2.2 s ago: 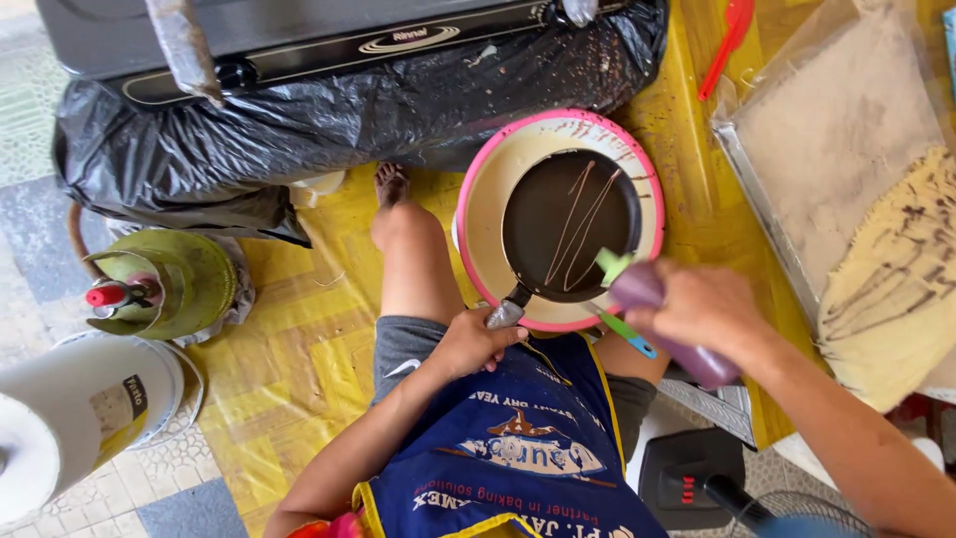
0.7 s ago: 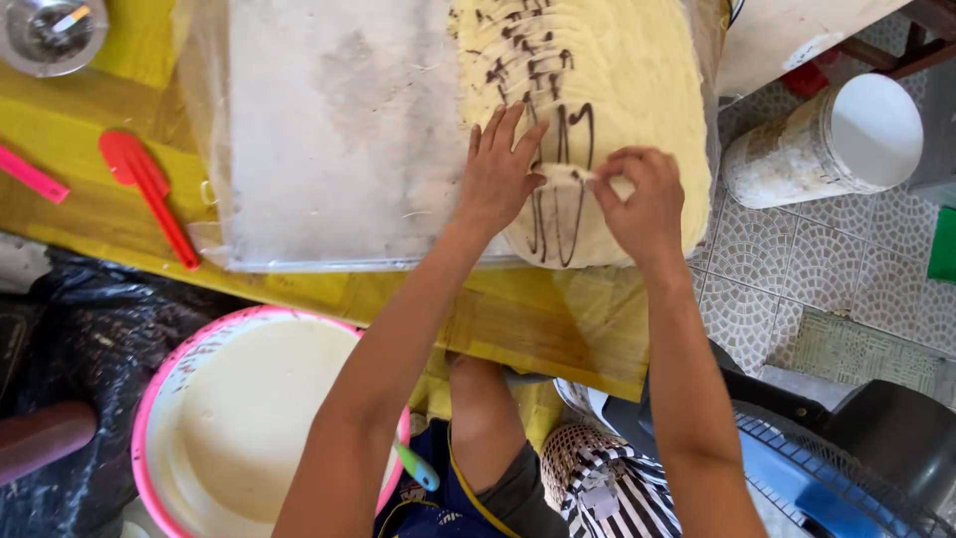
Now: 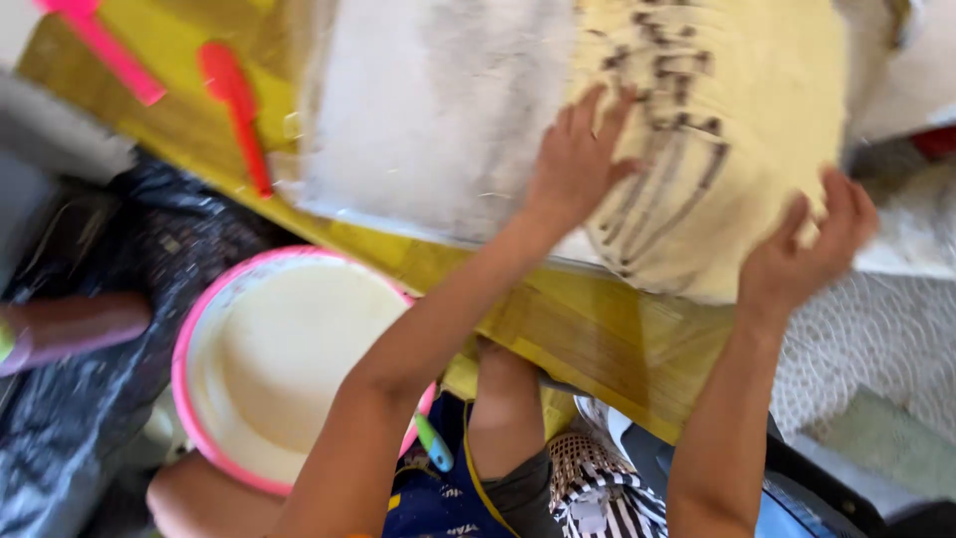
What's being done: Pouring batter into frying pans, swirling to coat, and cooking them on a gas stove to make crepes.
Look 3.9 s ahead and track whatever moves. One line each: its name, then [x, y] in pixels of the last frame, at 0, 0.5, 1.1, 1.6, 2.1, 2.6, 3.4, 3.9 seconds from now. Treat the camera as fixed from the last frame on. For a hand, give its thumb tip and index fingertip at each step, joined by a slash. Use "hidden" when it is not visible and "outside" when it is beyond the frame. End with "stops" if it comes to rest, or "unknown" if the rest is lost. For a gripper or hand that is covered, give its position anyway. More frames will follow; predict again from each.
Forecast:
left hand: [652, 161]/[631, 82] outside outside outside outside outside outside outside
right hand: [808, 194]/[829, 171] [397, 341]/[407, 311] [301, 494]/[301, 476] [393, 471]/[395, 448] [422, 444]/[419, 431] [420, 456]/[423, 438] [363, 527]/[363, 508] [417, 492]/[416, 474]

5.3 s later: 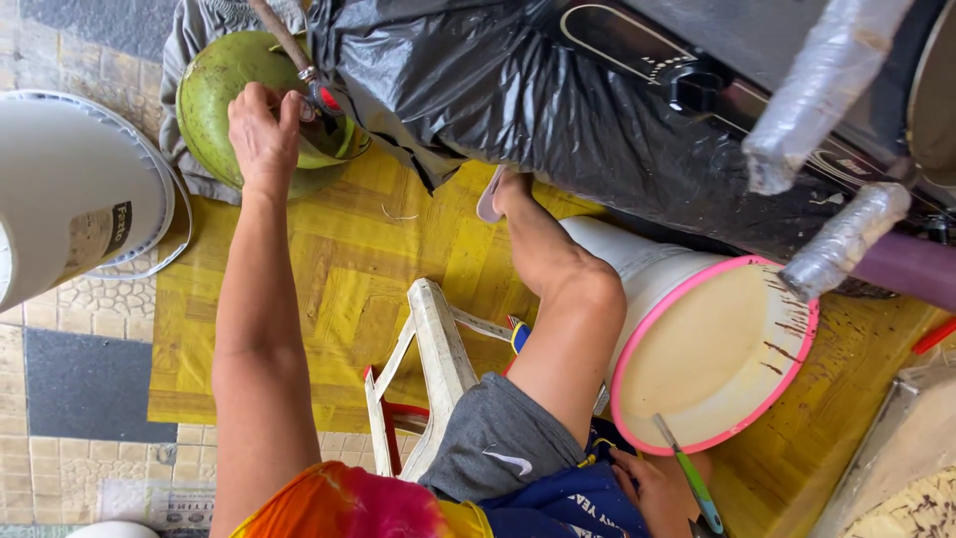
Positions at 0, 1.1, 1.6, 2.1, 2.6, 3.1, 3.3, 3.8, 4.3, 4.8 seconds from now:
black frying pan with wrapped handle: [934, 102] [795, 92] [722, 333] [757, 337] [748, 337] [754, 413] [748, 432] [753, 426] [790, 461] [787, 413]
ladle with green handle: [686, 468] [740, 487] [786, 520] outside outside [826, 524] [810, 500] [848, 531] [783, 501] [716, 460]
left hand: [291, 94]/[275, 107] [764, 398]/[712, 389] [686, 455]/[647, 425] [742, 463]/[700, 451] [696, 462]/[668, 458] [746, 502]/[704, 492] [727, 513]/[696, 504] [695, 512]/[665, 492] outside/[692, 525] [703, 466]/[697, 454]
right hand: [616, 470]/[609, 453] [735, 499]/[734, 494] outside outside outside outside outside outside outside outside/[744, 524]

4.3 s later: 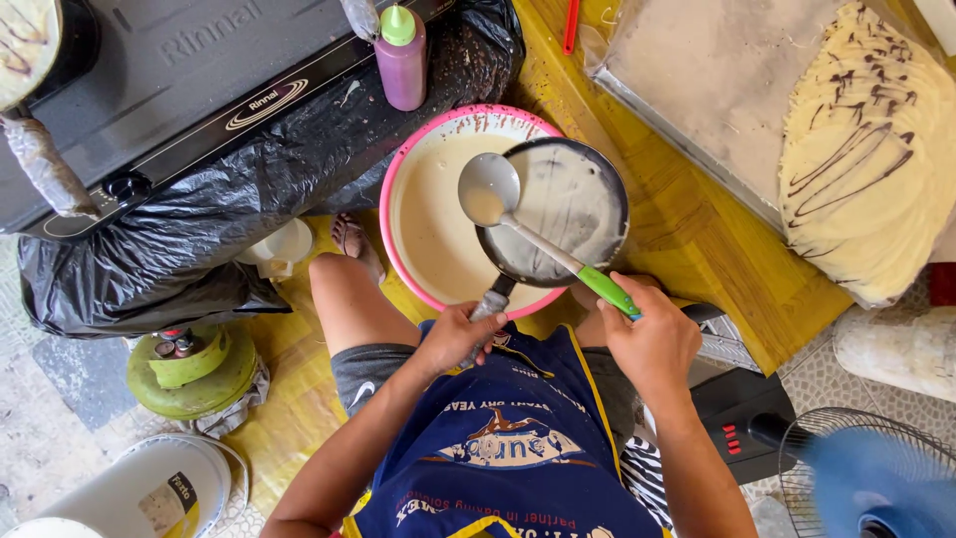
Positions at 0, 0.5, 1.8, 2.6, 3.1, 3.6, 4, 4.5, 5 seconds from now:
black frying pan with wrapped handle: [553, 211] [474, 197] [487, 195] [427, 3] outside outside stops
black frying pan with wrapped handle: [360, 16] [360, 16] [360, 16] outside outside outside [889, 192] [609, 30] [271, 102]
ladle with green handle: [544, 245] [569, 259] [558, 295] [568, 292] stops
crepe with chocolate lines: hidden hidden hidden hidden [657, 8] [916, 223] [876, 208] [835, 193] [835, 193]
left hand: [505, 319]/[497, 327] [413, 292]/[385, 292] [409, 274]/[404, 257] [368, 152]/[373, 171] outside [377, 145]/[349, 159] [462, 216]/[442, 215] [657, 275]/[619, 190] [428, 282]/[403, 245]
right hand: [603, 304]/[617, 275] [609, 301]/[615, 279] [581, 270]/[590, 271] outside [689, 131]/[687, 117] [824, 313]/[841, 324] [841, 307]/[869, 302] [610, 256]/[646, 228] [426, 246]/[386, 273]

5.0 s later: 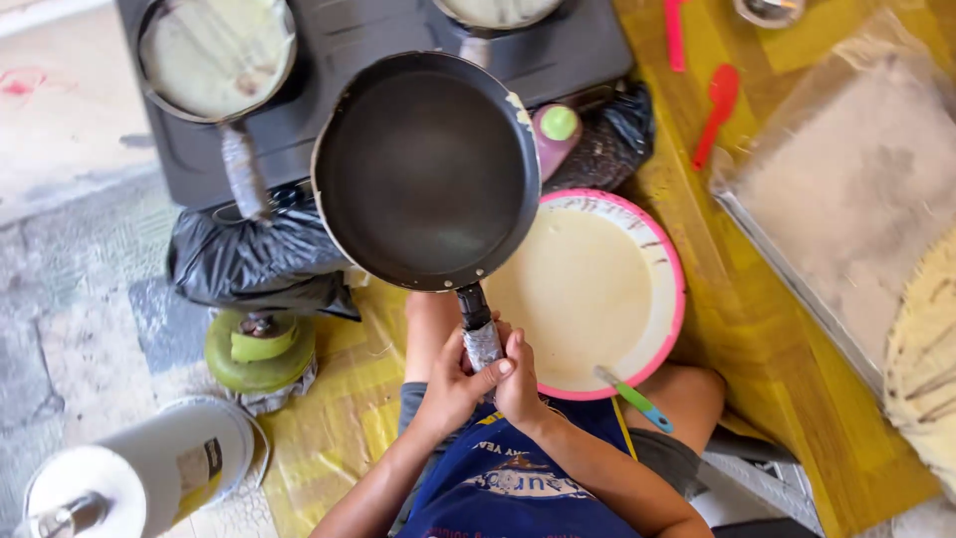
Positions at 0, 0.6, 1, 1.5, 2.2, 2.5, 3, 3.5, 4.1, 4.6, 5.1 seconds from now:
black frying pan with wrapped handle: [426, 170] [410, 183] [376, 132] [285, 125] [706, 316] outside outside outside outside outside outside
red spatula: [715, 114] [715, 114] [715, 114] [715, 114] [802, 409] outside outside outside outside outside outside
left hand: [516, 363]/[500, 320] [475, 349]/[472, 323] [418, 331]/[402, 301] [424, 319]/[423, 308] [621, 384]/[599, 383] outside outside outside outside outside outside
right hand: [522, 328]/[477, 341] [477, 333]/[456, 341] [435, 237]/[432, 265] [610, 185]/[609, 178] [797, 436]/[802, 422] outside outside outside outside outside outside

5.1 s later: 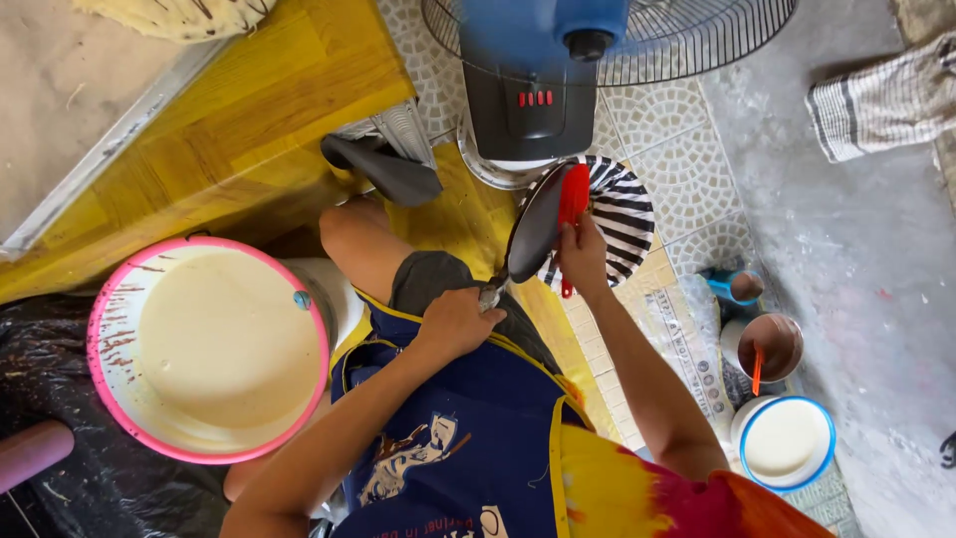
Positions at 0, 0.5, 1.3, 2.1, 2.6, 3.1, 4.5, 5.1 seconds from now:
black frying pan with wrapped handle: [538, 224] [535, 198] [577, 201] [631, 279] [214, 286] outside outside outside
red spatula: [574, 217] [591, 233] [589, 239] [604, 180] [452, 218] [306, 255] [132, 532] [132, 532]
left hand: [505, 312]/[477, 299] [491, 299]/[456, 281] [494, 316]/[472, 302] [496, 342]/[495, 381] [306, 468]/[333, 465] outside outside outside
right hand: [573, 225]/[572, 219] [595, 263]/[594, 242] [589, 267]/[592, 257] [601, 223]/[610, 208] [555, 223]/[562, 198] [357, 274]/[326, 250] outside outside

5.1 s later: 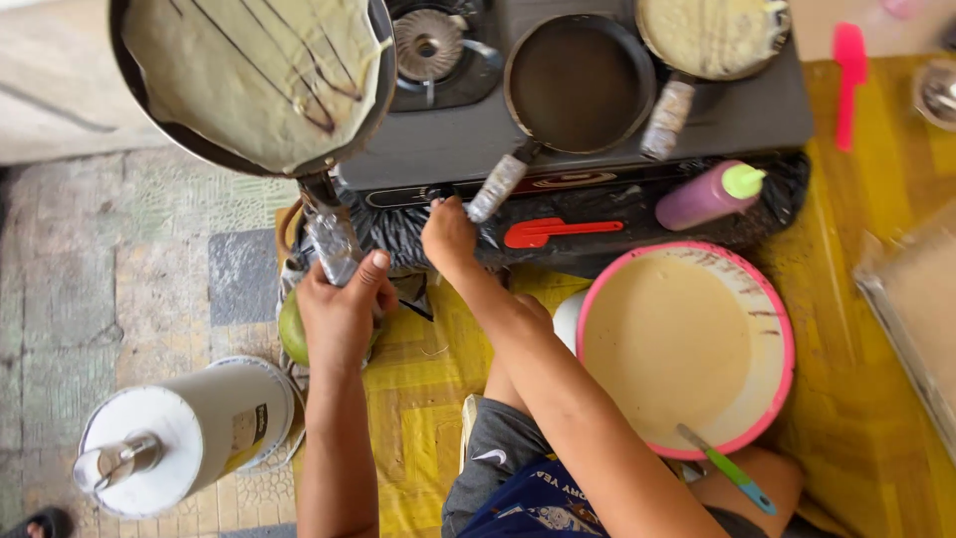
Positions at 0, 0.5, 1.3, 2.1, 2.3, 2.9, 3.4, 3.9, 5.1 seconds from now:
black frying pan with wrapped handle: [251, 63] [880, 282] outside [609, 184] [476, 190] [441, 187] [856, 520] outside outside
red spatula: [559, 232] [559, 232] [559, 232] [559, 232] [559, 232] [563, 229] outside outside outside
crepe with chocolate lines: [251, 63] [900, 289] hidden outside stops
left hand: [395, 248]/[385, 287] [772, 415]/[734, 442] outside/[815, 527] [635, 384]/[621, 370] [505, 366]/[498, 366] [456, 372]/[454, 380] [716, 535]/[688, 519] outside outside
right hand: [436, 200]/[445, 209] [750, 411]/[725, 359] outside [661, 340]/[628, 384] [636, 302]/[609, 286] [577, 230]/[566, 209] outside outside outside

